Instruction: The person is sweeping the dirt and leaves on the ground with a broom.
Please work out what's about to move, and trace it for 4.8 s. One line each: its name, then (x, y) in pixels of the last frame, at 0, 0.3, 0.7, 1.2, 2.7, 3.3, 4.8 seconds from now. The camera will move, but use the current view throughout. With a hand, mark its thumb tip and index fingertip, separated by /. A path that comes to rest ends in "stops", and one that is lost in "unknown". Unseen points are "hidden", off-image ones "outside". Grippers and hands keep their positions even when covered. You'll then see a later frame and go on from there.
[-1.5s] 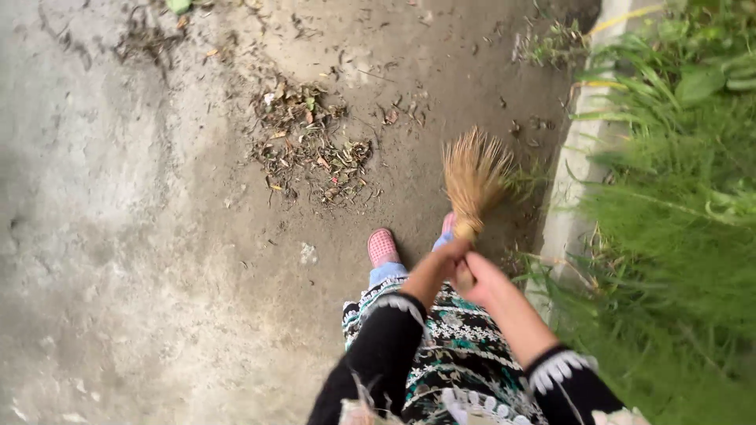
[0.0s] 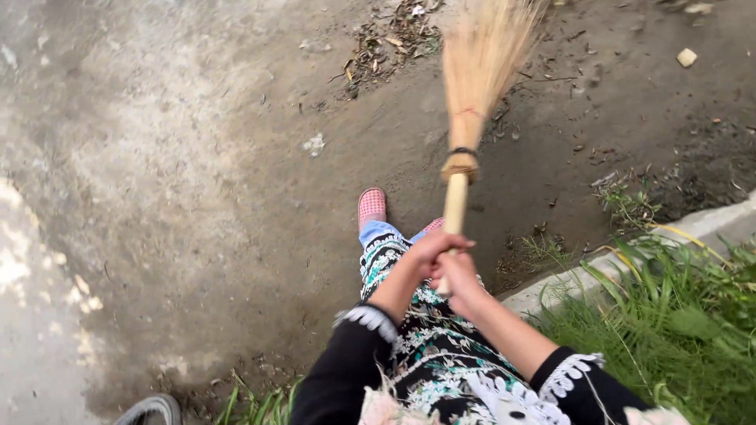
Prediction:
straw hand broom: (468, 124) (332, 194) (519, 177) (351, 162) (314, 48) outside outside
left hand: (470, 243)/(460, 240) (413, 269)/(408, 275) (542, 242)/(525, 245) (426, 241)/(422, 247) (416, 79)/(415, 84) (417, 61)/(408, 66) outside
right hand: (437, 255)/(438, 259) (399, 286)/(404, 289) (505, 246)/(512, 249) (411, 258)/(412, 260) (402, 73)/(403, 76) (393, 78)/(399, 79) outside

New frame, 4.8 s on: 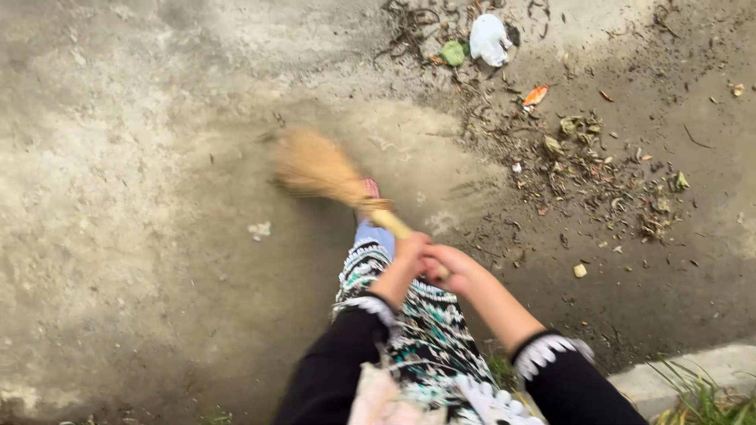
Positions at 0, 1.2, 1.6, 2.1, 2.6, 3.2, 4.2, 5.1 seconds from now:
straw hand broom: (350, 190) (383, 74) (364, 14) (344, 6) outside outside outside outside
crumpled white paper: (489, 39) (489, 39) outside (604, 44) stops
broad green leaf: (452, 53) (452, 53) outside (560, 64) stops
left hand: (429, 236)/(426, 237) (406, 155)/(385, 157) (365, 137)/(361, 133) (417, 69)/(414, 74) outside (411, 20)/(402, 24) outside outside
right hand: (421, 248)/(421, 252) (378, 153)/(380, 155) (327, 152)/(325, 154) (406, 60)/(409, 62) outside outside outside outside

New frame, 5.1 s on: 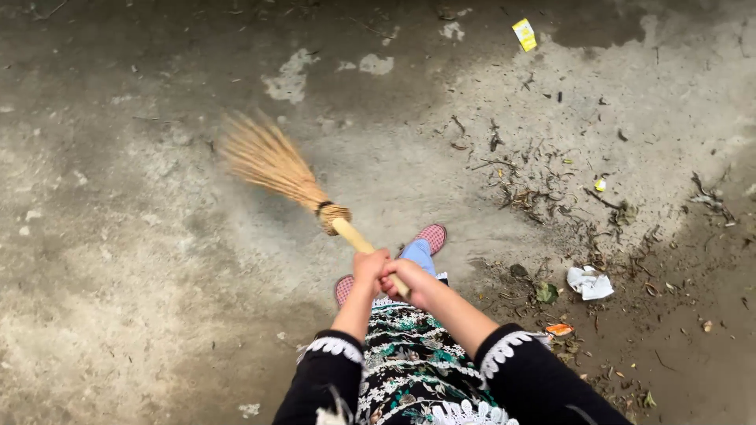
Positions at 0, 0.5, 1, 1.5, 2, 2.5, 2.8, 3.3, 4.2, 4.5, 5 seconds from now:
straw hand broom: (308, 195) (617, 184) (387, 53) (550, 13) outside (688, 74) outside (716, 15) outside outside outside
yellow packet: (524, 35) (524, 35) (524, 35) outside (753, 273) stops
left hand: (386, 253)/(386, 259) (558, 250)/(537, 249) (452, 134)/(450, 142) (522, 108)/(515, 109) (536, 42)/(519, 44) (633, 132)/(620, 130) (731, 32)/(709, 38) (682, 102)/(678, 101) (727, 11)/(722, 6) outside outside
right hand: (382, 273)/(387, 275) (519, 236)/(515, 240) (449, 141)/(453, 145) (527, 76)/(525, 77) (502, 43)/(501, 48) (623, 103)/(623, 105) (673, 30)/(672, 32) (741, 63)/(743, 67) outside outside outside

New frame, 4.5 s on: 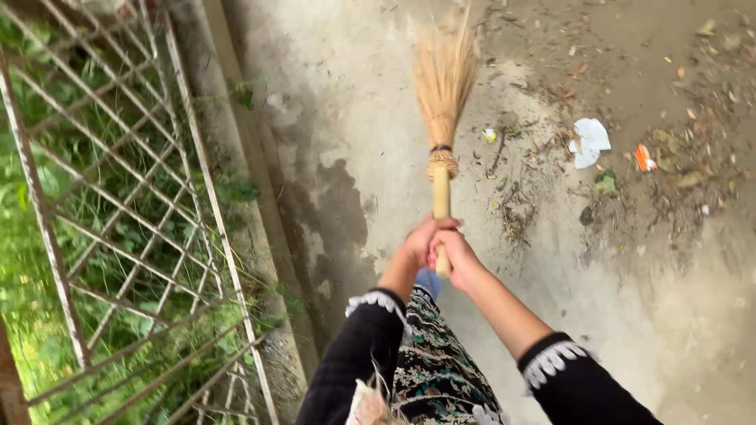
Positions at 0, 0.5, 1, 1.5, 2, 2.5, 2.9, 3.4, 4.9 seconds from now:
straw hand broom: (442, 132) (387, 258) (284, 125) (331, 48) (233, 84) outside outside outside outside
flat off-white scrap: (276, 103) (276, 103) (276, 103) outside outside outside outside stops
left hand: (458, 221)/(454, 224) (439, 294)/(438, 301) (318, 224)/(318, 219) (338, 139)/(334, 149) (300, 126)/(301, 132) outside outside outside outside
right hand: (434, 242)/(436, 247) (420, 311)/(427, 315) (298, 245)/(300, 250) (298, 129)/(299, 133) (270, 124)/(275, 125) outside outside outside outside

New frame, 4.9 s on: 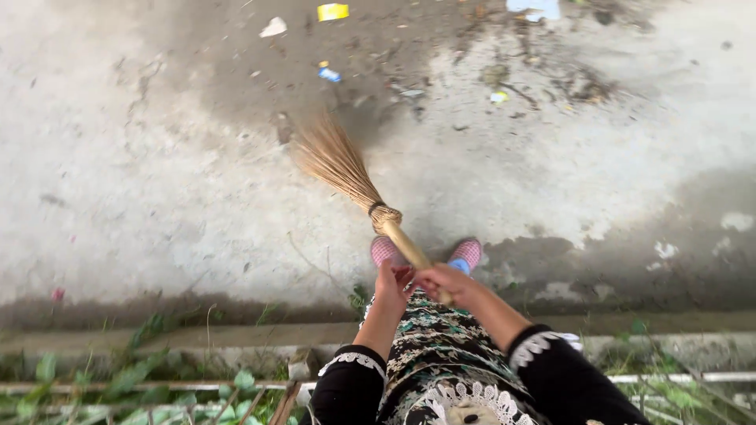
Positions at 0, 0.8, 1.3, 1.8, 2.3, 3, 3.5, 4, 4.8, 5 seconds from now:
straw hand broom: (367, 198) (532, 207) (525, 175) (712, 139) (556, 100) (589, 67) (652, 20) outside outside outside
small yellow-white scrap: (499, 97) (499, 97) (499, 97) (499, 97) (458, 83) (425, 83) stops
left hand: (387, 260)/(399, 267) (418, 266)/(424, 269) (499, 220)/(503, 222) (491, 177)/(495, 181) (495, 122)/(499, 125) (572, 68)/(579, 79) outside/(602, 15) outside outside outside
right hand: (417, 278)/(420, 279) (487, 256)/(485, 256) (587, 272)/(579, 260) (661, 194)/(665, 198) (558, 172)/(562, 177) (588, 90)/(598, 96) outside outside outside outside

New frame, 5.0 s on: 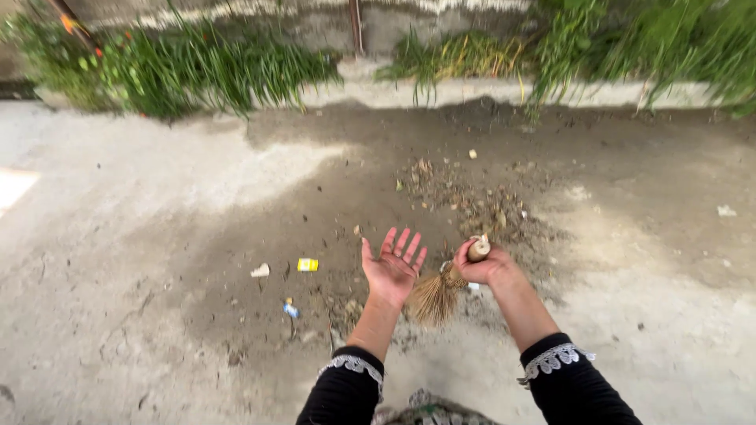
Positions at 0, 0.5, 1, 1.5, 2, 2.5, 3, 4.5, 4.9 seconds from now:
straw hand broom: (449, 280) (576, 312) (529, 370) (443, 329) (606, 340) (465, 326) (608, 272) (533, 244) (547, 209)
orange wrapper: (479, 241) (479, 241) (479, 241) (479, 241) (479, 241) (479, 241) (479, 241) (506, 194) (456, 182)
pile of dry leaves and twigs: (478, 203) (478, 203) (478, 203) (478, 203) (478, 203) (478, 203) (478, 203) (504, 154) (522, 132)
left hand: (364, 239)/(394, 228) (385, 308)/(402, 307) (360, 378)/(373, 378) (402, 366)/(413, 370) (399, 375)/(409, 376) (446, 347)/(454, 351) (460, 290)/(469, 295) (513, 227)/(518, 232) (541, 208)/(546, 214)
right hand: (473, 241)/(470, 243) (603, 350)/(603, 358) (502, 407)/(498, 412) (504, 418)/(502, 405) (591, 384)/(594, 390) (513, 405)/(513, 395) (610, 330)/(617, 335) (554, 295)/(564, 294) (629, 248)/(620, 243)

